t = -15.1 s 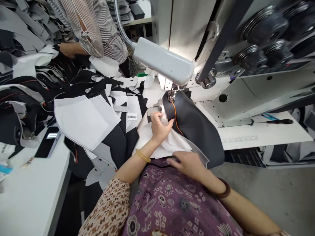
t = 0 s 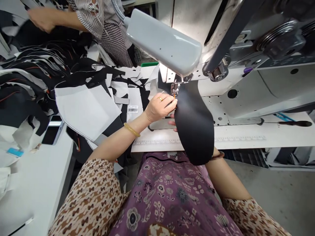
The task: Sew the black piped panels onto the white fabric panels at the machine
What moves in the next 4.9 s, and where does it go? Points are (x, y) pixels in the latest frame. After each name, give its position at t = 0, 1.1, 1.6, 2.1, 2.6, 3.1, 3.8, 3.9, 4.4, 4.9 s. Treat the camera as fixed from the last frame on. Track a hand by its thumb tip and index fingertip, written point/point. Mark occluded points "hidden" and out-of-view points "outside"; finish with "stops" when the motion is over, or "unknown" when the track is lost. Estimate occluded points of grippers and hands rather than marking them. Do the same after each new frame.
black and white panel with orange piping: (193, 119) (193, 104) (199, 98) (195, 93) stops
black and white panel with orange piping: (90, 115) (90, 115) (90, 115) (90, 121) (135, 130) (158, 149) (159, 153) (159, 148) (171, 132) (179, 126)
left hand: (174, 105)/(177, 103) (171, 106)/(176, 106) (122, 127)/(123, 123) (93, 132)/(84, 137) (122, 131)/(124, 125) (128, 131)/(127, 132) (143, 122)/(143, 125) (143, 117)/(145, 119) (159, 92)/(161, 97) (162, 104)/(170, 104)

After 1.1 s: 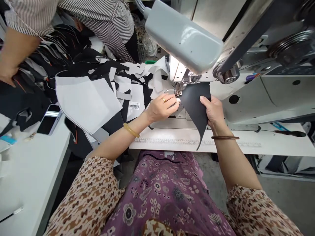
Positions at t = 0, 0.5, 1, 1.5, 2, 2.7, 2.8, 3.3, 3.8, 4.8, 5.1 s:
black and white panel with orange piping: (196, 105) (202, 100) (199, 95) (199, 95) (199, 95) (199, 95) (199, 95) (199, 95) (199, 95) hidden hidden
black and white panel with orange piping: (90, 108) (90, 108) (90, 113) (136, 126) (158, 147) (160, 151) (159, 145) (172, 131) (181, 125) (192, 123) (194, 123)
left hand: (175, 106)/(179, 105) (123, 122)/(124, 119) (92, 124)/(83, 129) (123, 126)/(125, 120) (129, 127)/(127, 127) (145, 119)/(144, 121) (146, 113)/(147, 115) (164, 90)/(165, 95) (166, 103)/(173, 103) (175, 107)/(181, 100) (174, 109)/(182, 101)
right hand: (200, 98)/(200, 97) (198, 95)/(200, 93) (193, 123)/(197, 107) (167, 135)/(166, 132) (207, 155)/(208, 149) (146, 128)/(148, 126) (147, 124)/(148, 118) (171, 101)/(173, 104) (182, 102)/(185, 108) (189, 85)/(190, 89) (190, 84)/(191, 89)

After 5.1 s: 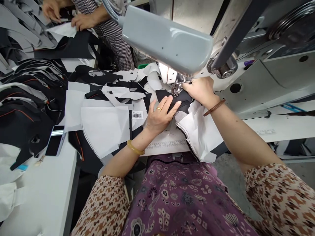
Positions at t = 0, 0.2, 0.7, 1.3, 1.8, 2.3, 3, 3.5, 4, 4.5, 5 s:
black and white panel with orange piping: (197, 123) (197, 123) (201, 123) (221, 117) (220, 107) (220, 104) (223, 112) (223, 109) (218, 107) (224, 112) (227, 120)
left hand: (174, 111)/(181, 102) (173, 112)/(181, 103) (173, 109)/(181, 100) (173, 108)/(179, 100) (177, 108)/(176, 110) (174, 106)/(179, 105) (178, 100)/(173, 102) (173, 109)/(179, 105) (173, 104)/(176, 102) (178, 104)/(180, 101) (178, 102)/(177, 102)
right hand: (186, 82)/(187, 87) (186, 82)/(187, 87) (185, 80)/(187, 83) (186, 126)/(182, 128) (200, 122)/(195, 125) (200, 116)/(193, 120) (199, 101)/(191, 102) (184, 111)/(183, 118) (186, 108)/(186, 114) (192, 126)/(191, 124) (202, 113)/(203, 113)

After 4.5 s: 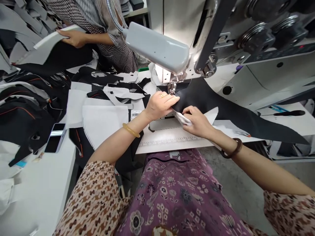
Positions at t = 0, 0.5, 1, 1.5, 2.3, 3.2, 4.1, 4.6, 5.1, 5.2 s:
black and white panel with orange piping: (214, 110) (216, 117) (217, 119) (213, 115) (214, 115) (202, 122) (202, 119) (217, 108) (199, 115) (200, 115)
left hand: (174, 103)/(176, 101) (174, 101)/(173, 102) (172, 107)/(177, 105) (171, 103)/(174, 100) (172, 106)/(175, 104) (174, 105)/(174, 106) (175, 106)/(174, 103) (172, 106)/(175, 104) (177, 101)/(169, 102) (177, 100)/(168, 102)
right hand: (187, 124)/(186, 122) (195, 111)/(196, 110) (186, 116)/(182, 121) (189, 110)/(185, 115) (185, 113)/(183, 118) (189, 127)/(191, 122) (192, 115)/(193, 113) (192, 115)/(191, 121) (193, 104)/(193, 104) (191, 102)/(192, 102)

